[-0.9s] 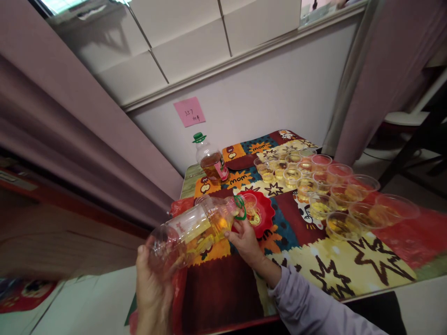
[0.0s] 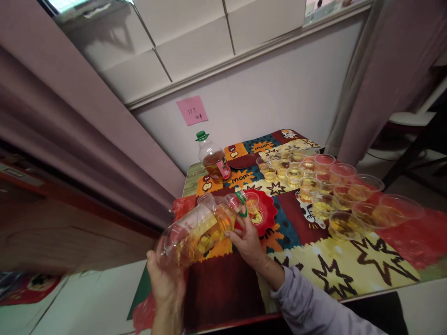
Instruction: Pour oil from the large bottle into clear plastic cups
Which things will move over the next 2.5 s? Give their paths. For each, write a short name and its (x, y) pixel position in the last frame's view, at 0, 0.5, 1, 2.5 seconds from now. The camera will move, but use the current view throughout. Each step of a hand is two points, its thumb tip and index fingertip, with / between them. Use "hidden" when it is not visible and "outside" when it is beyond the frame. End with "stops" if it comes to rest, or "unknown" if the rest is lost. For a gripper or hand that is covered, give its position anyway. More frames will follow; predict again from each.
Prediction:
large uncapped oil bottle with green handle: (200, 231) (198, 233) (194, 225) (191, 228)
left hand: (152, 247)/(168, 235) (183, 246)/(189, 238) (213, 253)/(188, 239) (209, 247)/(193, 242)
right hand: (225, 232)/(236, 205) (199, 249)/(197, 215) (237, 200)/(238, 180) (276, 189)/(276, 176)

